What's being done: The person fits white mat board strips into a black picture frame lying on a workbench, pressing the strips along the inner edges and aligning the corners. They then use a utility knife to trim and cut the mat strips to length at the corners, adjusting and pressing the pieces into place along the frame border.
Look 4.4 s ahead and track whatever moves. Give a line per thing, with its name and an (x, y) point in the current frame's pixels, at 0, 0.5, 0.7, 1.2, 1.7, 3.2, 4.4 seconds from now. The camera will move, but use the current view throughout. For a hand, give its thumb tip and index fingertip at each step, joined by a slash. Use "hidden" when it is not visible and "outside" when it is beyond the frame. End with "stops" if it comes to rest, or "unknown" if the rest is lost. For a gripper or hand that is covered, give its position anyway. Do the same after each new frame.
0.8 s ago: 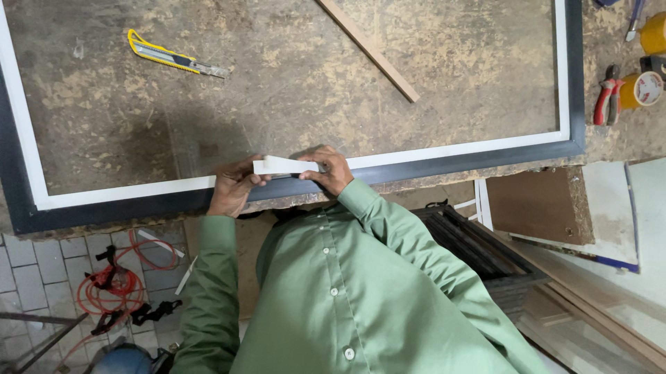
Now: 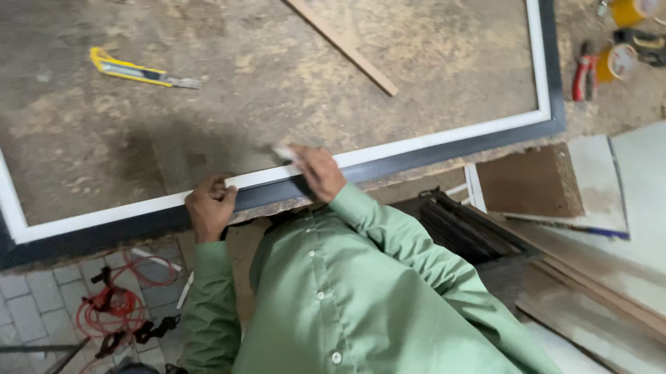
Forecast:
white mat strip offcut: (285, 154) (437, 134) (473, 142) (528, 147) (565, 139) hidden hidden
left hand: (232, 187)/(227, 177) (327, 189)/(327, 169) (344, 190)/(346, 164) stops
right hand: (299, 163)/(298, 149) (465, 124)/(467, 115) (505, 133)/(506, 127) (601, 128)/(606, 126) (637, 123)/(653, 127) (271, 188)/(271, 166) (277, 188)/(281, 189)

